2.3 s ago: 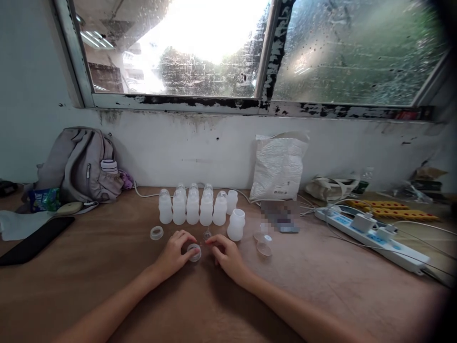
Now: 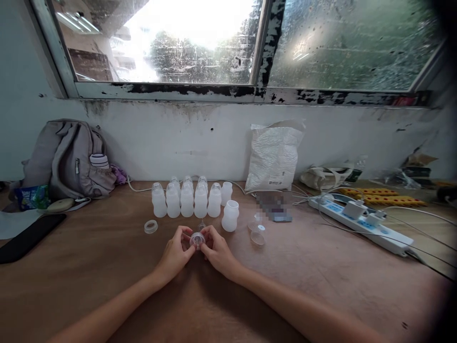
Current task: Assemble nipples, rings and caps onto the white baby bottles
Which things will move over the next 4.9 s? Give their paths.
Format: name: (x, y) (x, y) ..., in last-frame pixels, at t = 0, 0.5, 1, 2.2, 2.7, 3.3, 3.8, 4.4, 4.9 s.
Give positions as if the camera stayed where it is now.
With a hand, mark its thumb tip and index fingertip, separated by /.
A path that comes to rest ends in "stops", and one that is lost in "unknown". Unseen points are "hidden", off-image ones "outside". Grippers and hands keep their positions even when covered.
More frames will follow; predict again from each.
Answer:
translucent screw ring: (197, 240) (196, 240) (196, 242) (193, 247) (195, 256) (248, 199) (243, 209) (219, 234) (218, 233)
clear silicone nipple: (197, 241) (196, 241) (196, 243) (195, 250) (203, 252) (255, 202) (250, 211) (226, 233) (226, 233)
white baby bottle: (230, 216) (230, 216) (230, 216) (230, 216) (230, 216) (230, 218) (217, 222) (196, 238) (196, 238)
left hand: (196, 244)/(192, 234) (194, 244)/(192, 234) (196, 246)/(195, 243) (192, 246)/(192, 245) (199, 250)/(194, 249) (230, 231)/(219, 212) (223, 234)/(218, 219) (199, 248)/(192, 229) (198, 247)/(191, 229)
right hand: (201, 243)/(201, 237) (202, 244)/(199, 237) (201, 247)/(199, 242) (198, 250)/(195, 247) (214, 255)/(210, 247) (256, 205)/(256, 202) (256, 212)/(254, 210) (230, 232)/(229, 231) (230, 232)/(228, 231)

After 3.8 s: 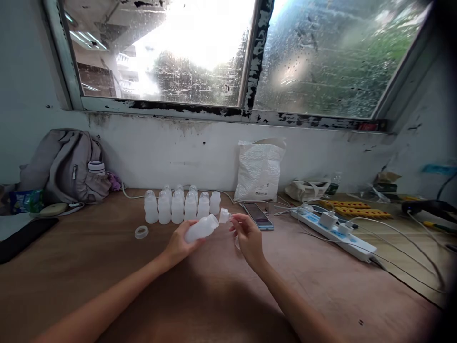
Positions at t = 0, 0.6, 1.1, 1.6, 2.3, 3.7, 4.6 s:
translucent screw ring: (224, 216) (202, 238) (202, 237) (201, 242) (205, 248) (198, 237) (202, 257)
clear silicone nipple: (231, 218) (209, 238) (208, 237) (207, 242) (210, 244) (205, 233) (209, 255)
white baby bottle: (202, 228) (181, 242) (181, 242) (182, 244) (190, 268) (185, 243) (188, 259)
clear dome cap: (239, 244) (239, 244) (239, 244) (239, 244) (239, 244) (240, 243) (213, 255)
left hand: (206, 239)/(203, 225) (184, 251)/(179, 234) (183, 250)/(178, 234) (184, 252)/(179, 235) (195, 271)/(199, 266) (192, 251)/(185, 234) (190, 270)/(191, 248)
right hand: (235, 219)/(234, 217) (212, 236)/(212, 236) (211, 236)/(211, 236) (212, 235)/(213, 246) (201, 248)/(198, 241) (233, 230)/(234, 227) (208, 253)/(207, 252)

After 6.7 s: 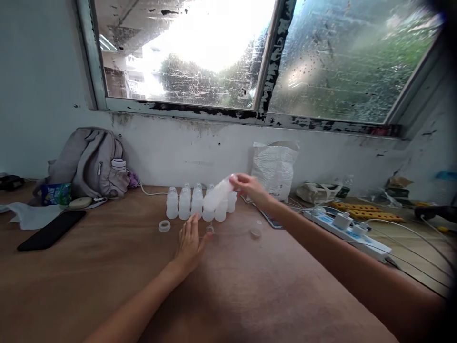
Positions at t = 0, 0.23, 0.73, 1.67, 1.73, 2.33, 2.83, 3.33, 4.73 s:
translucent screw ring: (228, 184) (239, 158) (222, 189) hidden hidden hidden hidden hidden hidden
clear silicone nipple: (232, 180) (243, 155) hidden hidden hidden hidden hidden hidden hidden
white baby bottle: (216, 195) (229, 165) (222, 197) hidden hidden hidden hidden hidden hidden
clear dome cap: (233, 179) (244, 154) (223, 185) hidden hidden hidden hidden hidden hidden
translucent screw ring: (164, 226) (164, 226) (164, 226) (176, 228) (182, 229) (204, 245) (201, 233) (203, 234) (206, 228)
left hand: (207, 233)/(199, 214) (193, 226)/(192, 214) (186, 227)/(191, 218) (179, 226)/(179, 217) (186, 230)/(186, 219) (210, 246)/(207, 235) (208, 237)/(206, 226) (210, 238)/(207, 229) (206, 228)/(204, 229)
right hand: (230, 179)/(228, 182) (238, 157)/(242, 153) (220, 188)/(220, 185) (212, 230)/(212, 229) (213, 228)/(212, 228) (216, 227)/(213, 232) (214, 226)/(210, 225) stops

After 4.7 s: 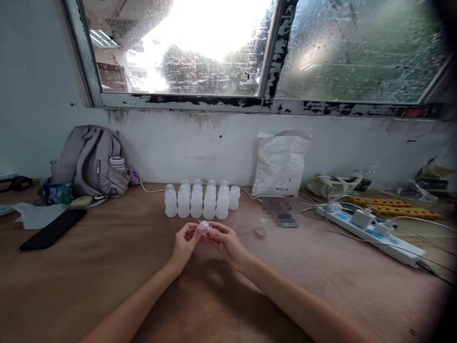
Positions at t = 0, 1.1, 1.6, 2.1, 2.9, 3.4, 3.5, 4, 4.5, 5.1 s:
translucent screw ring: (204, 228) (205, 234) (203, 236) (205, 235) (208, 240) (202, 240) (203, 240) (203, 237) (207, 236) (208, 234)
clear silicone nipple: (205, 230) (205, 237) (203, 239) (204, 239) (208, 231) (204, 232) (204, 231) (204, 229) (207, 239) (208, 236)
left hand: (202, 229)/(202, 229) (205, 235)/(203, 232) (202, 236)/(201, 236) (203, 238)/(204, 234) (203, 242)/(207, 236) (199, 239)/(202, 234) (199, 240)/(203, 234) (200, 238)/(201, 233) (206, 237)/(207, 237) (207, 236)/(207, 235)
right hand: (210, 230)/(207, 223) (205, 236)/(203, 234) (204, 237)/(205, 238) (206, 239)/(206, 235) (211, 243)/(212, 240) (212, 241)/(208, 221) (211, 241)/(207, 221) (207, 242)/(205, 222) (209, 236)/(206, 236) (210, 236)/(208, 236)

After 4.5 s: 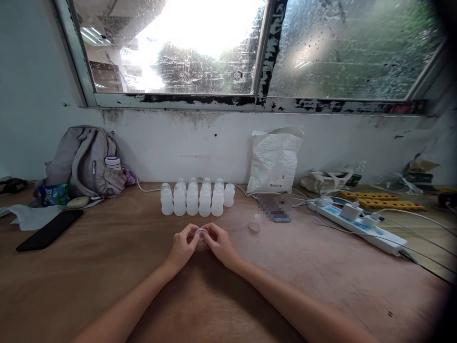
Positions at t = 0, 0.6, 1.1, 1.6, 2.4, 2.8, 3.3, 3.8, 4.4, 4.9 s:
left hand: (200, 233)/(202, 234) (201, 232)/(202, 232) (201, 235)/(202, 232) (200, 236)/(200, 236) (195, 231)/(192, 231) (200, 235)/(198, 231) (206, 231)/(203, 232) stops
right hand: (203, 232)/(201, 233) (204, 232)/(202, 233) (205, 237)/(203, 230) (203, 238)/(203, 232) (204, 237)/(197, 224) (204, 231)/(204, 233) (207, 224)/(209, 232) (232, 209)/(231, 210) (225, 199)/(234, 190) (229, 203)/(235, 196)

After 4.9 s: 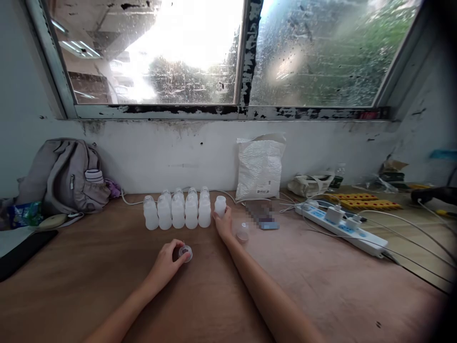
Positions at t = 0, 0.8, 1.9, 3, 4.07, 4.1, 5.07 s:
translucent screw ring: (186, 254) (195, 232) (213, 234) (213, 237) (200, 228) (203, 230) (215, 241)
clear silicone nipple: (186, 251) (195, 226) hidden (217, 228) (201, 222) (204, 223) (220, 232)
white baby bottle: (220, 208) (198, 246) (211, 253) (205, 255) (194, 249) (197, 254) (209, 270)
left hand: (188, 253)/(186, 249) (196, 228)/(196, 224) (223, 265)/(217, 237) (214, 256)/(211, 247) (203, 245)/(200, 239) (205, 247)/(203, 241) unknown
right hand: (216, 213)/(222, 205) (193, 256)/(194, 235) (208, 234)/(205, 237) (210, 229)/(206, 234) (213, 232)/(209, 218) (212, 233)/(208, 218) (203, 243)/(204, 244)

